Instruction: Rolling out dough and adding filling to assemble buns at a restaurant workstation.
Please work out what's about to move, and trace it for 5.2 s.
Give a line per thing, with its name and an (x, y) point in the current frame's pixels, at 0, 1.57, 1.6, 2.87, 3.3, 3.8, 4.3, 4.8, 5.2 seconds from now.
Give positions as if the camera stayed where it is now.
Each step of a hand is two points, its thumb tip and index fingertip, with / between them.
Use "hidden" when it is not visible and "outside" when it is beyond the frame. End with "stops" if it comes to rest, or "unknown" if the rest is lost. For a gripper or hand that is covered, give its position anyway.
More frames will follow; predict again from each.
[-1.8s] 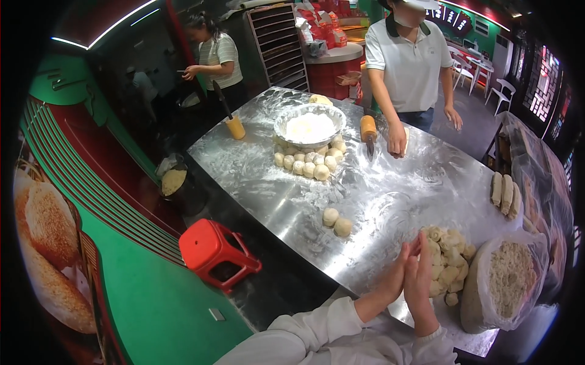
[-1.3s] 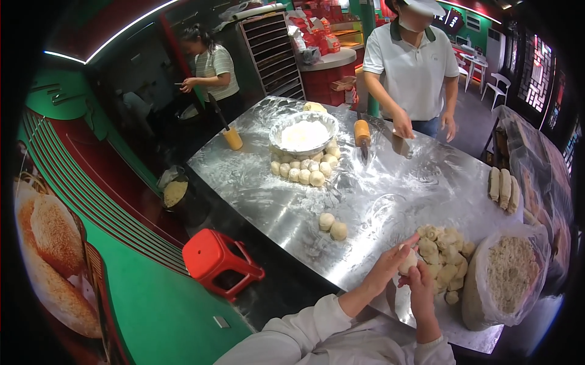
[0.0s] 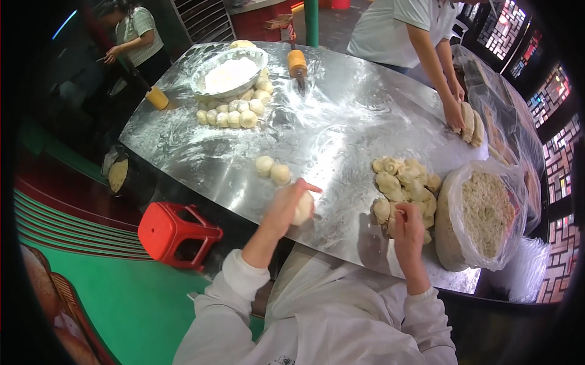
round filled dough bun: (303, 208) (250, 159) stops
pale bun dough piece: hidden (342, 199) (337, 199) (345, 210) (366, 219) (349, 218) (381, 231) (347, 214) (330, 207)
left hand: (301, 182)/(313, 192) (330, 187)/(331, 172) (322, 190)/(323, 174) (350, 198)/(353, 175) (353, 211)/(351, 207) (344, 213)/(347, 200) (381, 234)/(382, 223) (348, 213)/(352, 205) (332, 206)/(334, 189)
right hand: (398, 216)/(398, 210) (411, 240)/(414, 232) (412, 239)/(414, 232) (415, 239)/(417, 231) (376, 235)/(381, 231) (419, 248)/(427, 243) (389, 246)/(398, 238) (412, 240)/(413, 230) (324, 257)/(322, 229)

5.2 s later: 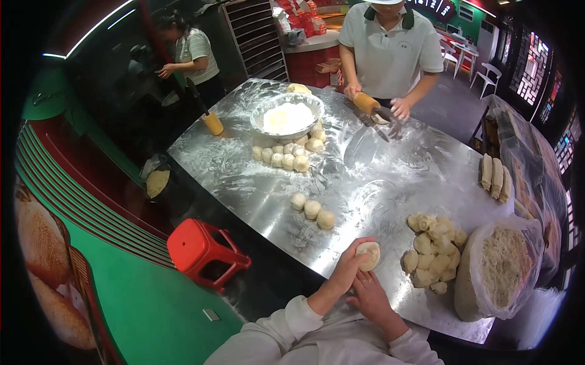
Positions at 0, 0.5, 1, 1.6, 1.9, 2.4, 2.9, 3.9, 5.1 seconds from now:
pale bun dough piece: (367, 255) (368, 269) (385, 265) (385, 265) (385, 265) (385, 265) (376, 262) (467, 268) (499, 255)
left hand: (369, 254)/(372, 239) (371, 273)/(373, 259) (253, 228)/(280, 191) (244, 290)/(266, 225) (233, 275)/(257, 213) (253, 158)/(271, 120) (371, 267)/(374, 243) (469, 266)/(471, 261) (500, 251)/(502, 246)
right hand: (352, 298)/(355, 273) (427, 293)/(428, 281) (481, 270)/(464, 227) (488, 287)/(468, 232) (474, 296)/(463, 235) (421, 189)/(395, 122) (511, 251)/(513, 242) (491, 275)/(499, 263) (489, 279)/(512, 251)

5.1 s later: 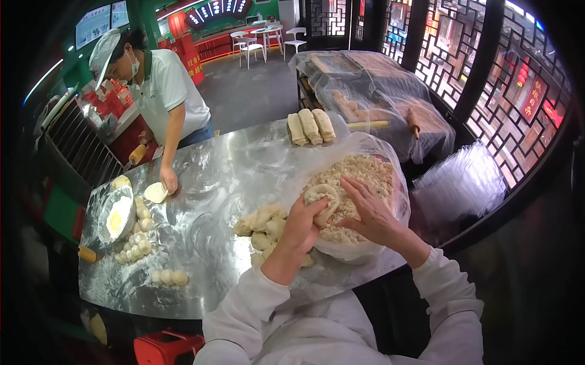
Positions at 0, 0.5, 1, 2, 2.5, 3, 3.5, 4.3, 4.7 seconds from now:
pale bun dough piece: (321, 203) (259, 250) (242, 268) (228, 284) (238, 292) (199, 297) (150, 274) stops
pale bun dough piece: hidden hidden hidden (244, 227) (244, 227) (244, 227) (244, 227) (252, 221) (224, 278)
left hand: (324, 196)/(328, 188) (258, 238)/(269, 232) (250, 264)/(260, 258) (212, 258)/(235, 242) (235, 261)/(262, 265) (198, 276)/(218, 282) (146, 259)/(150, 265) (253, 228)/(252, 212) (224, 275)/(223, 269)
right hand: (342, 223)/(345, 182) (265, 260)/(258, 226) (252, 266)/(244, 255) (234, 274)/(233, 263) (248, 274)/(252, 266) (261, 264)/(260, 261) (325, 259)/(325, 248) (318, 266)/(317, 254) (318, 267)/(315, 255)

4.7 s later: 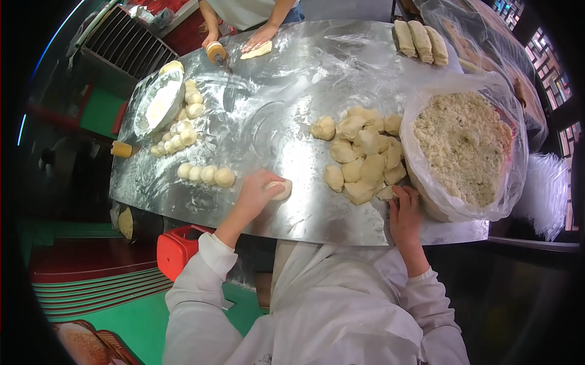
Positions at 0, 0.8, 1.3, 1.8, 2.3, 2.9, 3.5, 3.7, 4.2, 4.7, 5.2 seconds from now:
pale bun dough piece: (280, 189) (291, 185) (303, 197) (327, 184) (440, 137) (450, 131) (457, 141) (459, 143) (370, 163) (328, 197) (323, 185)
left hand: (280, 185)/(281, 178) (283, 184)/(278, 173) (303, 190)/(308, 176) (331, 180)/(337, 161) (440, 131)/(443, 125) (453, 131)/(449, 123) (447, 119)/(453, 117) (445, 123)/(454, 127) (372, 158)/(381, 155) (320, 176)/(343, 184) (276, 166)/(305, 158)
right hand: (392, 204)/(395, 190) (397, 203)/(396, 192) (406, 175)/(411, 164) (458, 161)/(471, 151) (458, 150)/(467, 138) (456, 145)/(462, 127) (439, 164)/(456, 116) (439, 162)/(454, 118) (372, 162)/(369, 146) (332, 190)/(333, 173) (314, 199)/(320, 184)

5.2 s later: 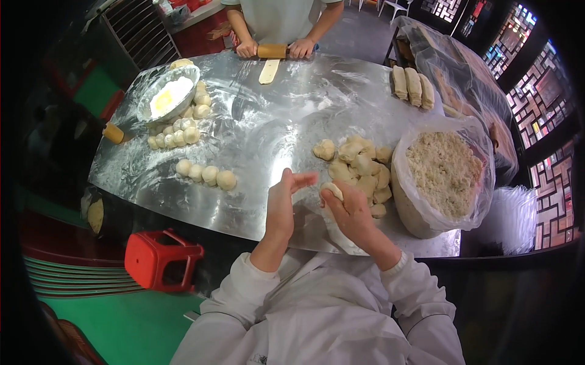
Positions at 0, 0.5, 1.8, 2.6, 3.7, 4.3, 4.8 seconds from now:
pale bun dough piece: (332, 192) (321, 206) hidden (241, 184) stops
pale bun dough piece: (324, 150) (324, 150) (324, 150) (324, 150) hidden (295, 196) (258, 183)
rough dough lump: (329, 192) (329, 192) (329, 192) (333, 205) (329, 215) (326, 203) (332, 209)
left hand: (291, 171)/(311, 170) (322, 180)/(337, 179) (260, 170)/(257, 165) (334, 203)/(334, 191) (314, 204)/(317, 180) (292, 195)/(292, 185) (263, 183)/(263, 171)
right hand: (317, 206)/(321, 195) (340, 182)/(333, 175) (383, 215)/(384, 214) (380, 215)/(382, 212) (381, 217)/(382, 215) (325, 200)/(324, 191) (285, 212)/(283, 192)

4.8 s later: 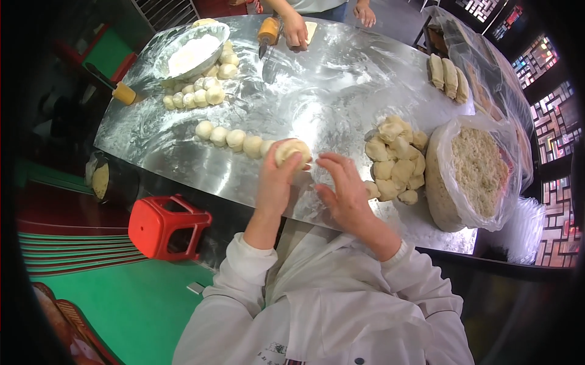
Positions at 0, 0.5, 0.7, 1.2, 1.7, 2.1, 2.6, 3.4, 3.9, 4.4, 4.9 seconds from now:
pale bun dough piece: (292, 153) (292, 173) (304, 171) (390, 172) (460, 150) (464, 155) (461, 151) (452, 159) (377, 174) (379, 186) (369, 178)
left hand: (298, 154)/(297, 141) (292, 166)/(297, 152) (305, 170)/(308, 157) (397, 171)/(397, 162) (468, 145)/(465, 142) (478, 161)/(470, 154) (468, 149)/(468, 142) (448, 148)/(451, 151) (375, 171)/(382, 170) (376, 166)/(395, 182) (341, 141)/(360, 140)
right hand: (320, 187)/(321, 166) (340, 195)/(342, 161) (456, 149)/(462, 138) (446, 165)/(456, 161) (475, 172)/(484, 153) (468, 171)/(476, 157) (483, 171)/(488, 165) (446, 171)/(456, 140) (376, 175)/(375, 157) (376, 172)/(383, 167) (360, 179)/(362, 163)

